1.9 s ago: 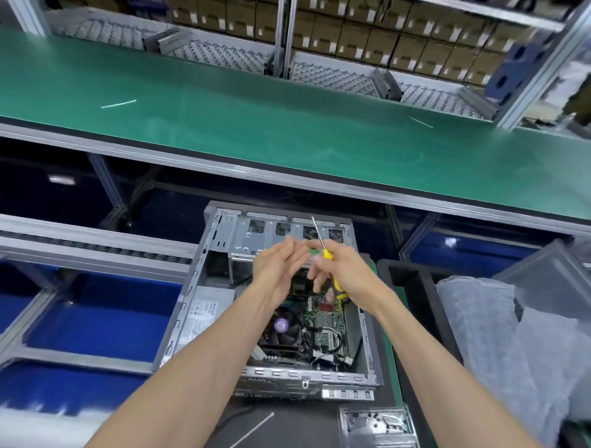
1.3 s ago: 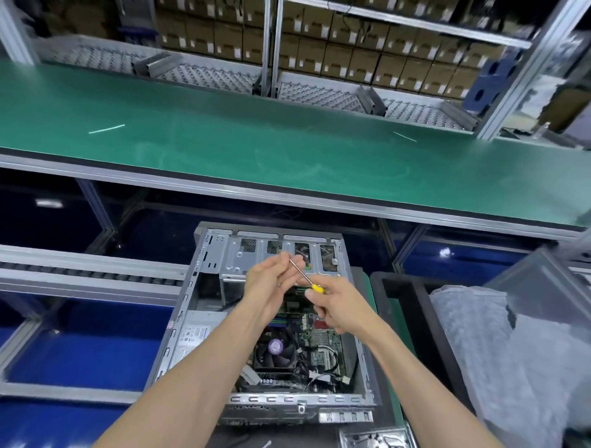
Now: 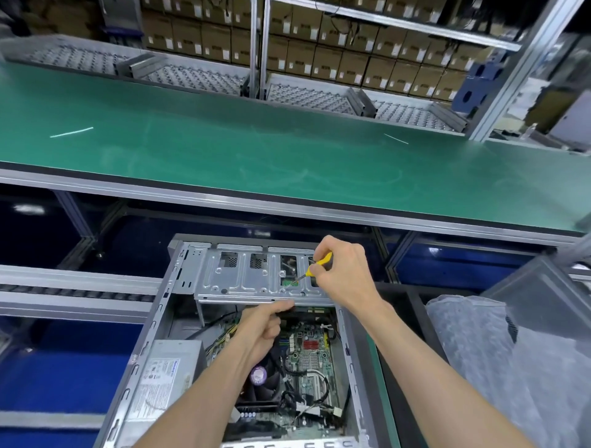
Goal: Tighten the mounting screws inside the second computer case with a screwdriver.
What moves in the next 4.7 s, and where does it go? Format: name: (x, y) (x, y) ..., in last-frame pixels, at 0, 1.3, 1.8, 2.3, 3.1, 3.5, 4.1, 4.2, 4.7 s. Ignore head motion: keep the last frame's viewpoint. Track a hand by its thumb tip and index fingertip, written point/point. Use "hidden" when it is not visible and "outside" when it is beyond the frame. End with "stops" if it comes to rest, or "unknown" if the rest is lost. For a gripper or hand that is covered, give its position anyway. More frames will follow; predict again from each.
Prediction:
yellow-handled screwdriver: (312, 271) (290, 257) (291, 263) (287, 266) (284, 258) (282, 264) (282, 257) (282, 260) (290, 255)
left hand: (295, 308)/(287, 307) (302, 313)/(291, 314) (299, 313)/(297, 314) stops
right hand: (316, 265)/(317, 263) (287, 260)/(283, 252) (291, 252)/(293, 251) (280, 249)/(290, 248) (285, 259)/(281, 248) (287, 257)/(280, 246) (278, 255)/(280, 243) (283, 253)/(281, 246) (291, 255)/(287, 244)

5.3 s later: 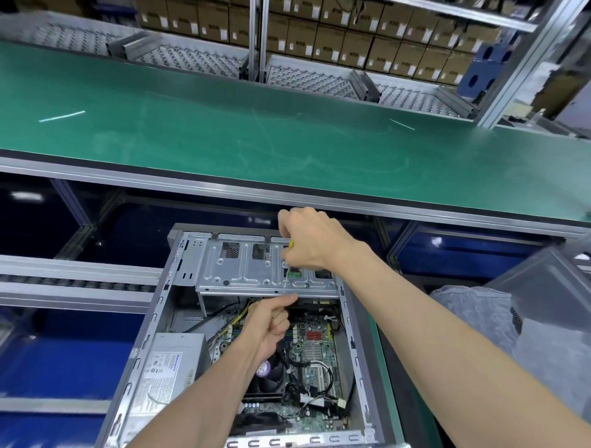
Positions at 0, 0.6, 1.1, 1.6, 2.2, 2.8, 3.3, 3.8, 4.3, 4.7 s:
yellow-handled screwdriver: (291, 248) (295, 246) (310, 268) (325, 283) (344, 258) (345, 267) (352, 255) (365, 243) (357, 243) (353, 238)
left hand: (301, 301)/(291, 305) (303, 300)/(289, 303) (271, 276)/(288, 271) (300, 271)/(322, 254) (322, 267)/(333, 264) (303, 240)/(311, 239) (307, 237)/(316, 232) (308, 304)/(297, 305) (322, 294)/(312, 289) (322, 296)/(313, 293)
right hand: (291, 245)/(289, 235) (302, 245)/(296, 243) (316, 273)/(312, 268) (314, 286)/(315, 282) (329, 263)/(333, 273) (349, 269)/(341, 268) (356, 251)/(360, 253) (370, 235)/(372, 231) (362, 233)/(362, 225) (355, 235)/(350, 227)

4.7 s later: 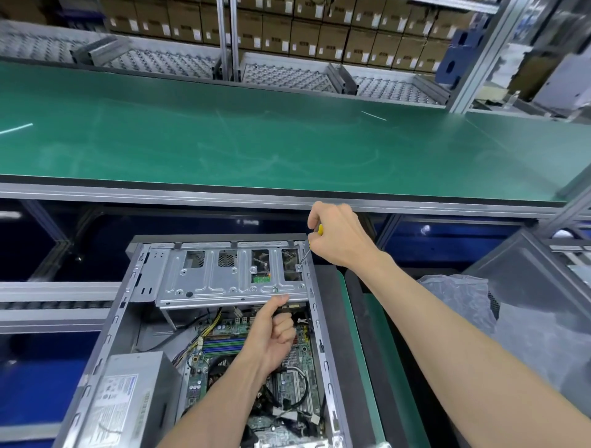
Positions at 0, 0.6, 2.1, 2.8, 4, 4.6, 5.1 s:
yellow-handled screwdriver: (316, 238) (303, 241) (302, 243) (298, 241) (303, 241) (299, 238) (301, 230)
right hand: (318, 235)/(312, 227) (305, 229)/(307, 226) (293, 219)/(304, 216) (298, 226)/(297, 219) (295, 222)/(305, 217) (300, 233)/(293, 221) (306, 231)/(296, 220)

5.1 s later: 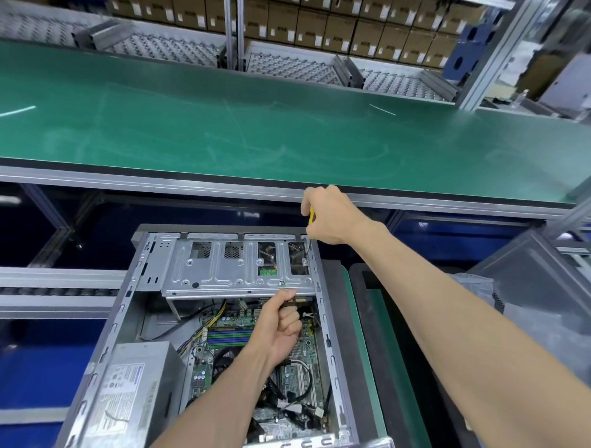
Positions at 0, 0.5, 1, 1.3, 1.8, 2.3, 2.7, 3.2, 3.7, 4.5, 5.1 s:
yellow-handled screwdriver: (311, 224) (313, 235) (317, 248) (314, 272) (335, 251) (324, 267) (325, 267) (336, 260) (342, 255) (319, 240) (314, 253)
left hand: (298, 296)/(286, 298) (304, 289)/(297, 291) (265, 264)/(284, 266) (275, 250)/(310, 238) (309, 257)/(322, 255) (285, 242)/(289, 236) (290, 242)/(296, 235) (290, 240)/(296, 234) (285, 301)/(280, 314) (295, 293)/(287, 297) (297, 293)/(290, 292)
right hand: (316, 224)/(306, 214) (320, 224)/(313, 218) (317, 259)/(309, 252) (297, 281)/(306, 286) (320, 255)/(317, 266) (324, 268)/(320, 278) (330, 265)/(322, 277) (339, 256)/(343, 258) (333, 241)/(347, 237) (319, 242)/(313, 238) (307, 240)/(314, 234)

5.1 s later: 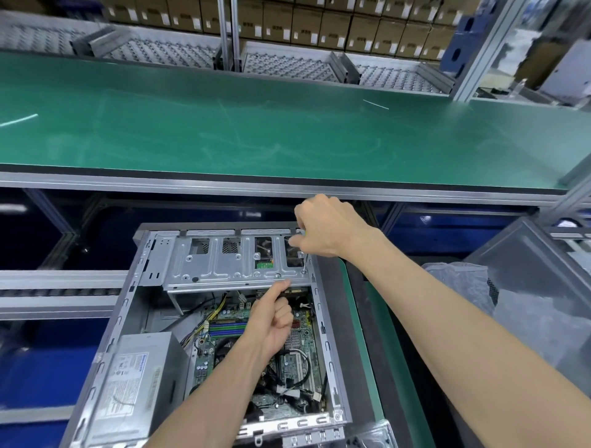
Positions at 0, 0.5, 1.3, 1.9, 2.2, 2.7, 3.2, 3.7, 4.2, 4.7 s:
yellow-handled screwdriver: (306, 244) (304, 233) (302, 238) (304, 247) (306, 235) (308, 245) (306, 245) (304, 234) (305, 234) (313, 220)
left hand: (292, 284)/(285, 284) (292, 284)/(288, 281) (292, 284)/(286, 284) (291, 284)/(286, 284) (291, 284)/(286, 284) (291, 284)/(285, 285) (291, 285)/(287, 283) (291, 284)/(288, 284) (292, 285)/(287, 284) (267, 288)/(274, 300)
right hand: (299, 232)/(306, 225) (310, 235)/(298, 229) (309, 235)/(298, 231) (301, 225)/(304, 225) (310, 234)/(301, 227) (299, 223)/(311, 222) (296, 232)/(305, 222) (309, 235)/(299, 220) (308, 232)/(303, 222) (321, 223)/(322, 227)

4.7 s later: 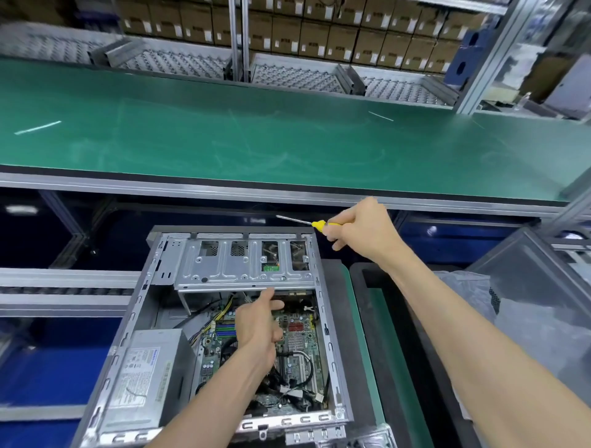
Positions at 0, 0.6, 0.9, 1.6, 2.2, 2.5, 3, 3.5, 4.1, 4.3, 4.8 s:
yellow-handled screwdriver: (319, 224) (280, 270) (296, 247) (281, 256) (289, 240) (287, 238) (284, 229) (284, 225) (284, 222) (279, 219) (275, 225)
left hand: (273, 290)/(280, 302) (253, 249)/(286, 242) (275, 252)/(287, 252) (246, 228)/(251, 228) (246, 226)/(251, 230) (248, 234)/(252, 237) (246, 288)/(254, 294) (247, 255)/(258, 259) (257, 247)/(258, 244) (255, 242)/(259, 240) (247, 291)/(248, 294)
right hand: (327, 228)/(327, 232) (269, 277)/(277, 284) (282, 253)/(280, 264) (284, 253)/(290, 277) (285, 240)/(297, 239) (289, 237)/(290, 234) (282, 217)/(289, 210) (286, 211)/(293, 204) (284, 209)/(291, 200) (278, 206)/(286, 197) (273, 220)/(274, 211)

